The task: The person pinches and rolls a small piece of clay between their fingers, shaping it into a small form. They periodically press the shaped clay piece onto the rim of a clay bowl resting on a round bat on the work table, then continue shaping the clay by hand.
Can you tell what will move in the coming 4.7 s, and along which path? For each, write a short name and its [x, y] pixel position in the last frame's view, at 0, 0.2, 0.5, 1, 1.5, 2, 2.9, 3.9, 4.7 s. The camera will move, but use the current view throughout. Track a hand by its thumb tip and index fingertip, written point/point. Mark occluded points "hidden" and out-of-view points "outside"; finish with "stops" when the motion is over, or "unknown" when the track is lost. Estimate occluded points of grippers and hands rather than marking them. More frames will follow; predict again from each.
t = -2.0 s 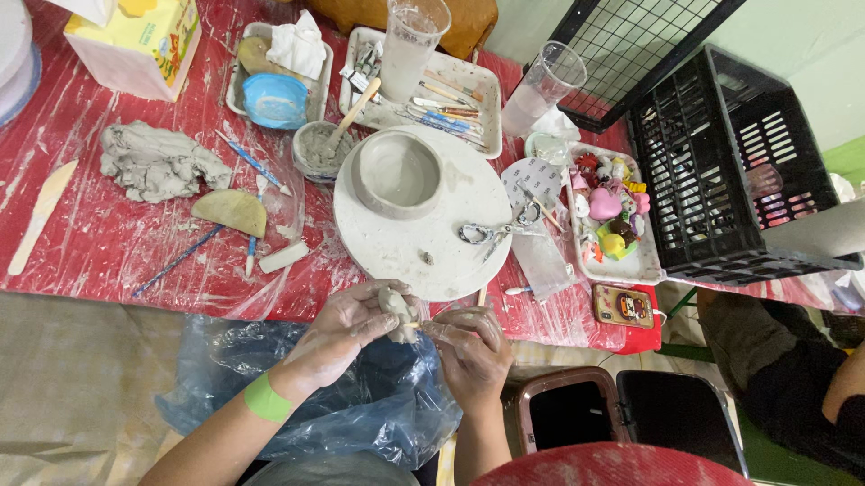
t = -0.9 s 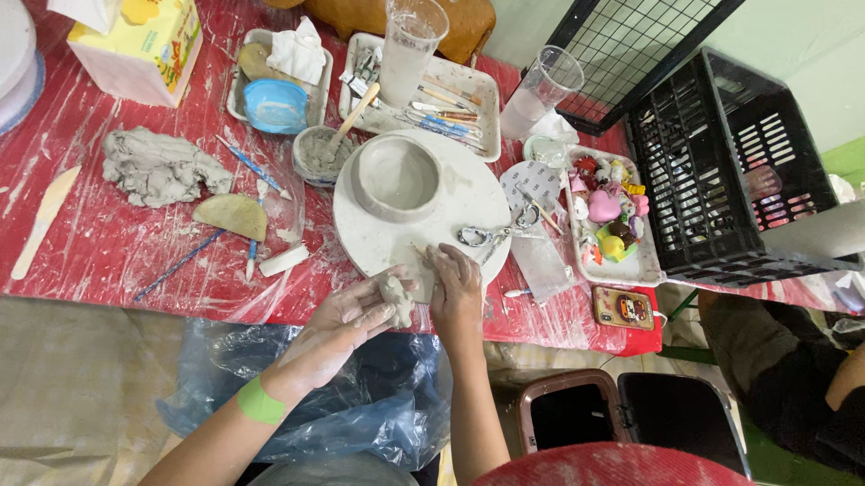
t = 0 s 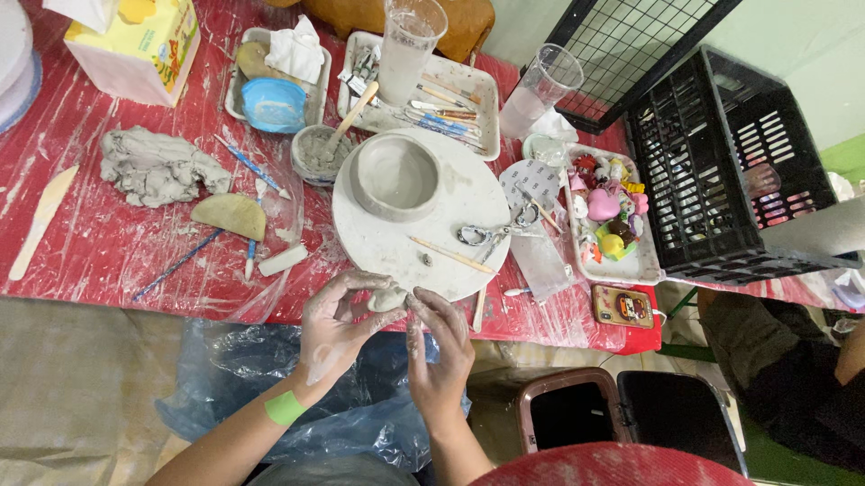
gray clay figurine: [388, 298] [387, 300] [385, 293] [393, 304] hidden hidden [387, 253] stops
tiny gray clay piece: [424, 259] [424, 259] [424, 259] [424, 259] hidden hidden hidden [386, 326] hidden
left hand: [392, 316]/[383, 285] [390, 312]/[381, 288] [388, 309]/[381, 281] [389, 311]/[387, 296] [353, 278]/[391, 255] [371, 276]/[417, 271] [368, 303]/[369, 280] [384, 342]/[383, 331] [305, 274]/[367, 252]
right hand: [414, 324]/[413, 301] [410, 328]/[409, 303] [439, 314]/[453, 315] [408, 309]/[409, 300] [428, 274]/[431, 261] [426, 265]/[431, 257] [438, 308]/[432, 294] [402, 338]/[401, 317] [384, 345]/[415, 269]

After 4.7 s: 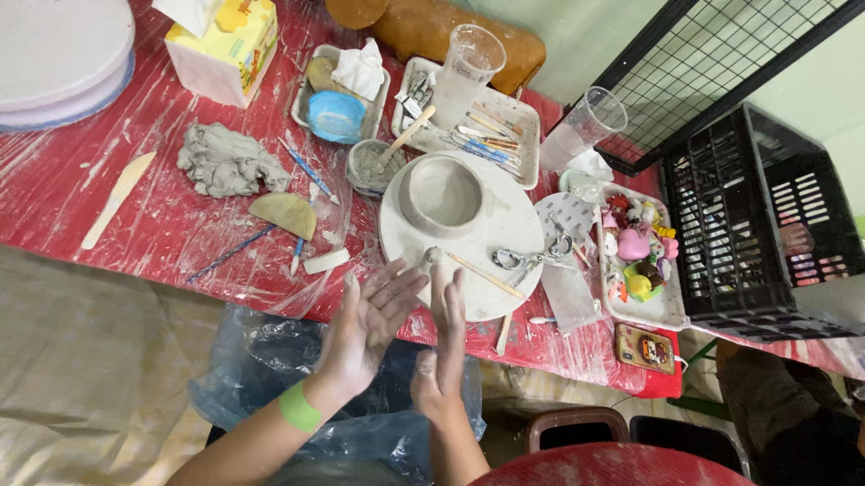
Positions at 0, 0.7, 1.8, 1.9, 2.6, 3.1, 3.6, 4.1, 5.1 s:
tiny gray clay piece: hidden hidden [412, 343] [421, 342] [411, 350] [424, 351] [427, 351] [428, 351] [421, 348]
left hand: [344, 274]/[402, 260] [331, 322]/[409, 258] [402, 343]/[414, 305] [412, 359]/[420, 329] [411, 372]/[415, 354] [419, 365]/[419, 341] [424, 361]/[424, 347] [422, 360]/[415, 348] [410, 360]/[412, 344]
right hand: [415, 350]/[449, 281] [393, 364]/[435, 272] [413, 345]/[414, 336] [420, 346]/[418, 335] [415, 357]/[417, 351] [430, 353]/[431, 347] [434, 349]/[431, 351] [432, 359]/[430, 346] [426, 353]/[429, 344]

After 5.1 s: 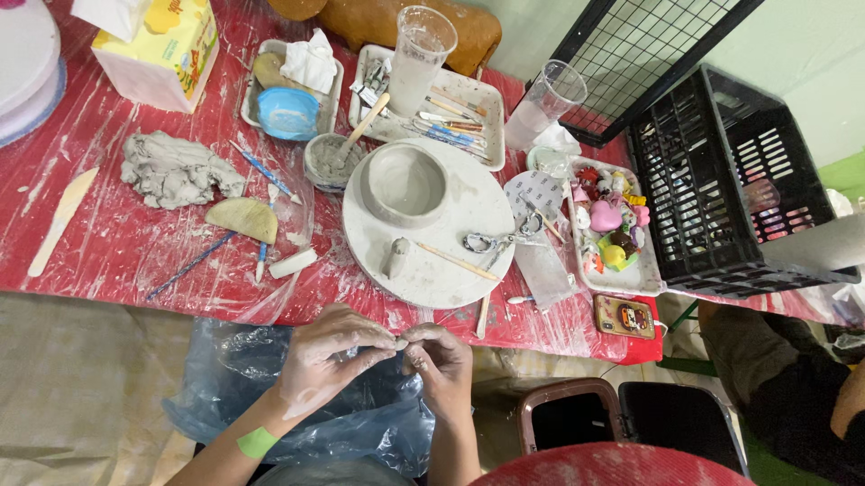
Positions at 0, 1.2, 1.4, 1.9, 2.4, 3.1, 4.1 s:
tiny gray clay piece: [400, 344] [407, 360] [408, 354] [415, 355] [414, 346] [406, 341] hidden
left hand: [389, 358]/[389, 342] [395, 369]/[404, 354] [398, 363]/[402, 344] [403, 366]/[414, 356] [400, 358]/[405, 341] [390, 355]/[399, 344] [397, 265]/[394, 231]
right hand: [409, 348]/[410, 339] [411, 355]/[417, 351] [409, 358]/[416, 351] [418, 352]/[427, 348] [416, 349]/[420, 337] [408, 356]/[414, 327] [434, 313]/[433, 304]

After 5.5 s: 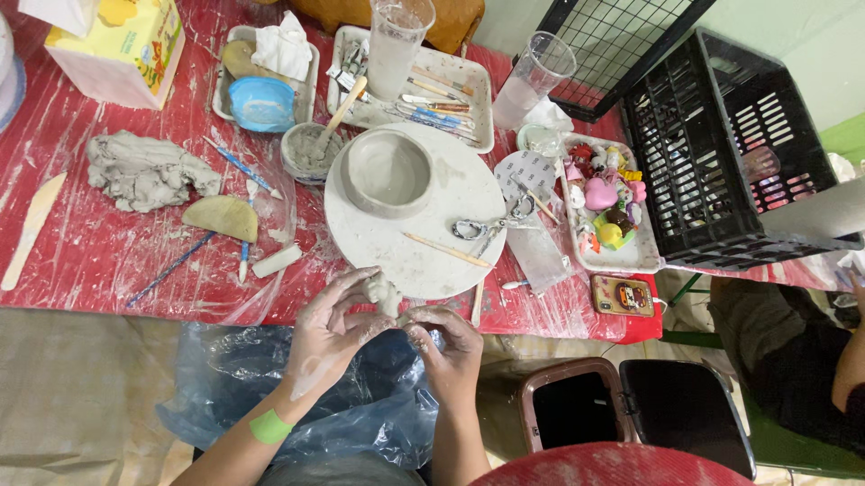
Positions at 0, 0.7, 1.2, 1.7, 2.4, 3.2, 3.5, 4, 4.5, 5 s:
tiny gray clay piece: [403, 320] [405, 317] [425, 312] [423, 315] [419, 312] [424, 316] [426, 317] [424, 310] [420, 322] [424, 329]
left hand: [385, 326]/[375, 272] [390, 329]/[380, 265] [384, 318]/[380, 262] [364, 315]/[391, 276] [380, 328]/[370, 271] stops
right hand: [410, 327]/[415, 316] [413, 324]/[416, 311] [434, 320]/[438, 309] [433, 318]/[433, 306] [430, 314]/[427, 304] [432, 320]/[438, 300] [439, 314]/[439, 305] [434, 318]/[433, 309] [424, 326]/[432, 319] [422, 338]/[433, 321]

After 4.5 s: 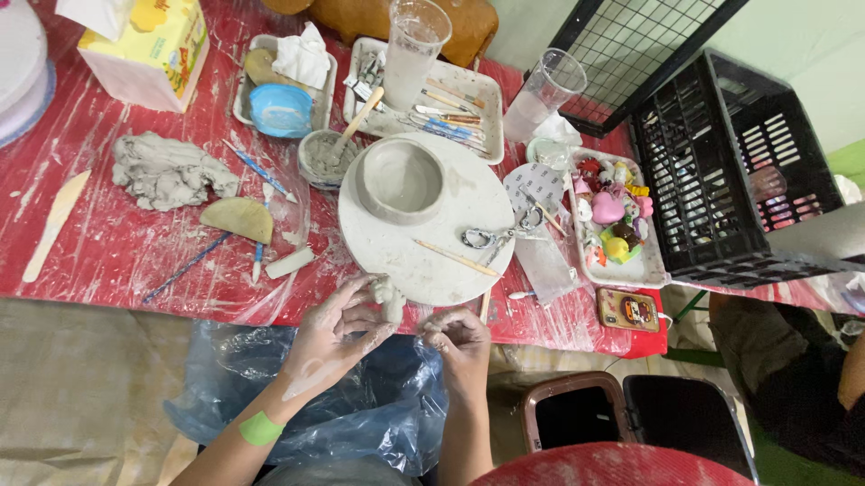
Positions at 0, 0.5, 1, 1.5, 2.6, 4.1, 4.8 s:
gray clay figurine: [389, 300] [389, 300] [308, 288] [242, 286] [261, 287] [287, 289] [295, 292]
left hand: [388, 333]/[374, 275] [390, 333]/[379, 278] [320, 317]/[308, 276] [254, 315]/[222, 274] [274, 316]/[247, 274] [295, 320]/[272, 272] [302, 325]/[282, 275]
right hand: [430, 332]/[438, 325] [428, 344]/[440, 327] [359, 268]/[364, 255] [308, 216]/[309, 203] [368, 236]/[356, 220] [428, 270]/[415, 261] [439, 270]/[430, 264]

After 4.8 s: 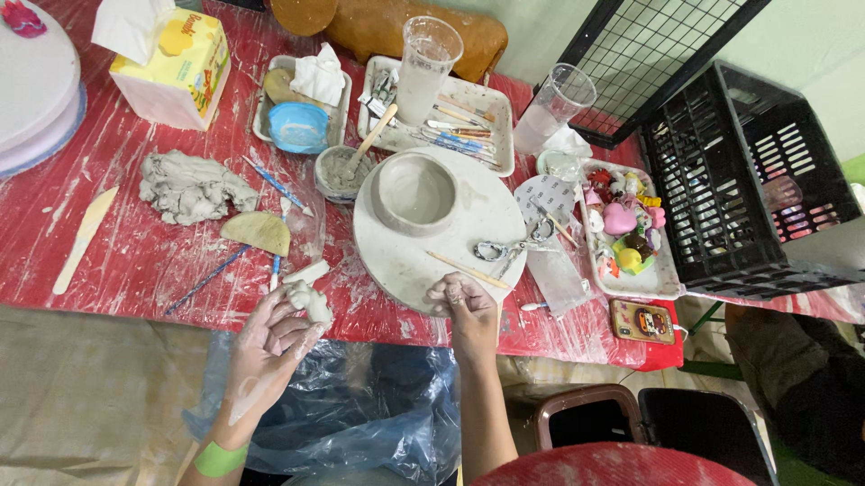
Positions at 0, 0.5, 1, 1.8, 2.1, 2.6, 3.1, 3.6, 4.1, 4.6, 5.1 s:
gray clay figurine: [309, 302] [310, 303] [309, 302] [315, 306] [312, 306] [315, 306] [320, 308] [342, 304] [400, 303] [388, 310] [410, 270]
left hand: [317, 334]/[297, 285] [317, 335]/[297, 287] [318, 336]/[298, 287] [320, 339]/[302, 291] [316, 339]/[298, 292] [320, 339]/[304, 292] [326, 341]/[309, 293] [347, 336]/[334, 286] [400, 335]/[389, 285] [387, 345]/[379, 291] [411, 283]/[414, 248]
right hand: [450, 281]/[442, 275] [465, 280]/[452, 265] [445, 295]/[440, 271] [446, 296]/[446, 274] [443, 300]/[449, 287] [444, 298]/[452, 282] [449, 302]/[452, 282] [476, 285]/[459, 276] [471, 298]/[461, 285] [466, 296]/[460, 283] [496, 296]/[478, 289]

